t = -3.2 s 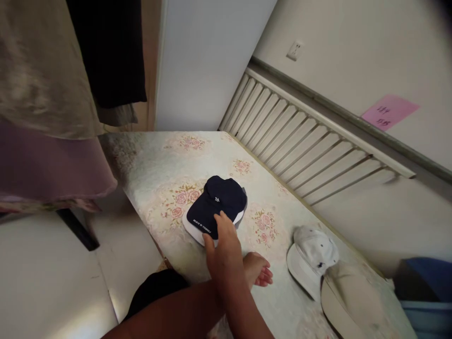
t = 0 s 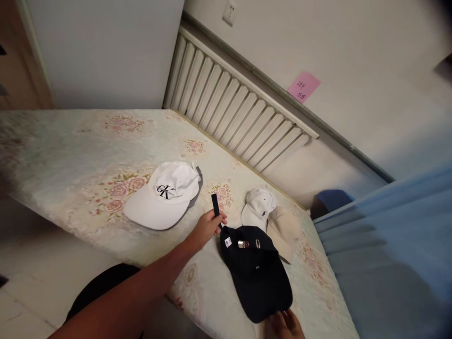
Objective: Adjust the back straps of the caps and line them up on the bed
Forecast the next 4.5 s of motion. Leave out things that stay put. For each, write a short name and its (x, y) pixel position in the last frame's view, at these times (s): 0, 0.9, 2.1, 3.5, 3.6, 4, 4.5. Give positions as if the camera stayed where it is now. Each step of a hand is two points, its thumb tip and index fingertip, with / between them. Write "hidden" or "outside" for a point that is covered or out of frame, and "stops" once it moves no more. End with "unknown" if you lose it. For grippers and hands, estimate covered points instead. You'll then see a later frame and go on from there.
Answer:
navy baseball cap: (255, 267) (265, 262) (265, 272) (273, 299) (272, 298) (269, 289) (262, 292)
left hand: (223, 217)/(225, 217) (230, 218)/(230, 224) (243, 266)/(243, 263) (241, 267)/(241, 275) (241, 270)/(241, 273) (237, 282)/(236, 283) (242, 299)/(240, 301)

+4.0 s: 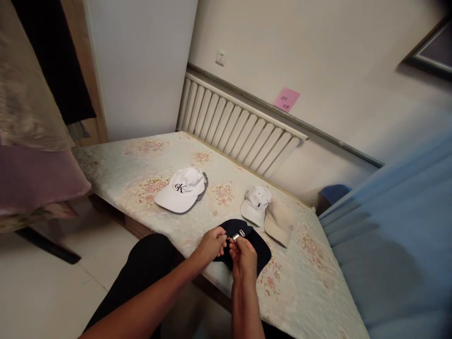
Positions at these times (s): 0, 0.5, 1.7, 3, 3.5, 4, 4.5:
left hand: (227, 237)/(227, 239) (229, 246)/(228, 248) stops

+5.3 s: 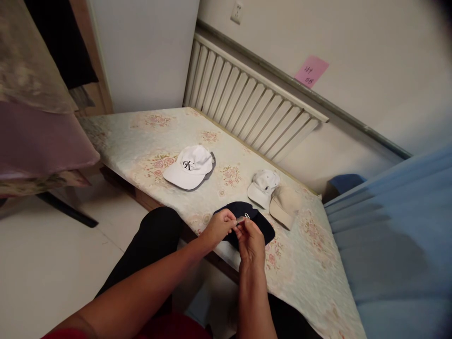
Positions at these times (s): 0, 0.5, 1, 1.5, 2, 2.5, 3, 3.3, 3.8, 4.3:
left hand: (236, 222)/(235, 222) (234, 222)/(234, 219) (233, 222)/(235, 218) (236, 226)/(236, 224) (234, 227)/(235, 226) (231, 230)/(233, 228) (231, 231)/(232, 230) (230, 232)/(232, 230) (231, 232)/(233, 230) (237, 225)/(237, 225)

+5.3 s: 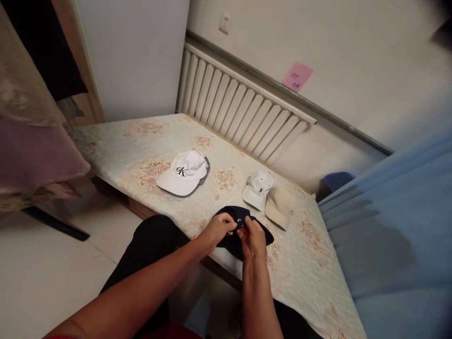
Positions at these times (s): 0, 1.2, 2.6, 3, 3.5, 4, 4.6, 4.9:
navy baseball cap: (242, 226) (265, 241) (257, 242) (258, 242) stops
left hand: (238, 225)/(234, 226) (251, 229)/(246, 229) (244, 234)/(240, 230) (239, 230)/(241, 228) (238, 236)/(242, 235) (243, 235)/(242, 234) (239, 235)/(239, 234) (239, 236)/(239, 233)
right hand: (247, 215)/(246, 220) (259, 226)/(258, 227) (252, 230)/(255, 234) (250, 231)/(251, 235) (249, 236)/(252, 241) (250, 238)/(252, 229) (246, 241)/(252, 245) (245, 242)/(253, 249)

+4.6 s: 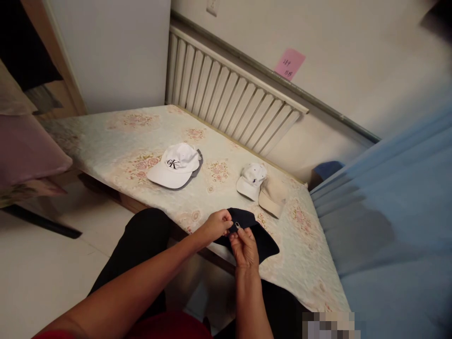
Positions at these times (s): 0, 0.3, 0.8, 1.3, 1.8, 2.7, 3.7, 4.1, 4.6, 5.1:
left hand: (231, 224)/(231, 223) (231, 225)/(230, 222) (233, 224)/(231, 225) (230, 229)/(227, 230) (228, 231)/(226, 230) (225, 231)/(224, 231) stops
right hand: (237, 229)/(244, 233) (237, 230)/(244, 236) (237, 230)/(239, 225) (233, 231)/(236, 227) (230, 233)/(233, 226) (229, 235)/(233, 229) (228, 235)/(232, 231) (228, 236)/(235, 238) stops

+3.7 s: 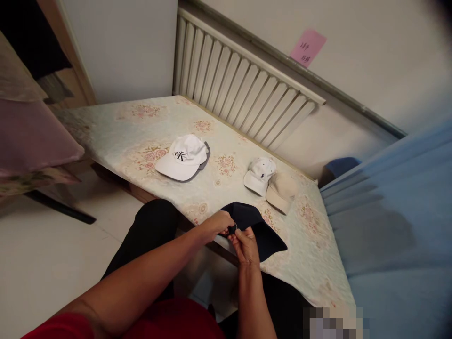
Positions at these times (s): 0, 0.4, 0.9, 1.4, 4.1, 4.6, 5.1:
left hand: (233, 226)/(231, 226) (233, 226)/(232, 225) (232, 226)/(231, 226) (231, 227)/(230, 226) (237, 218)/(235, 216) (240, 218)/(235, 213) (238, 211)/(236, 207)

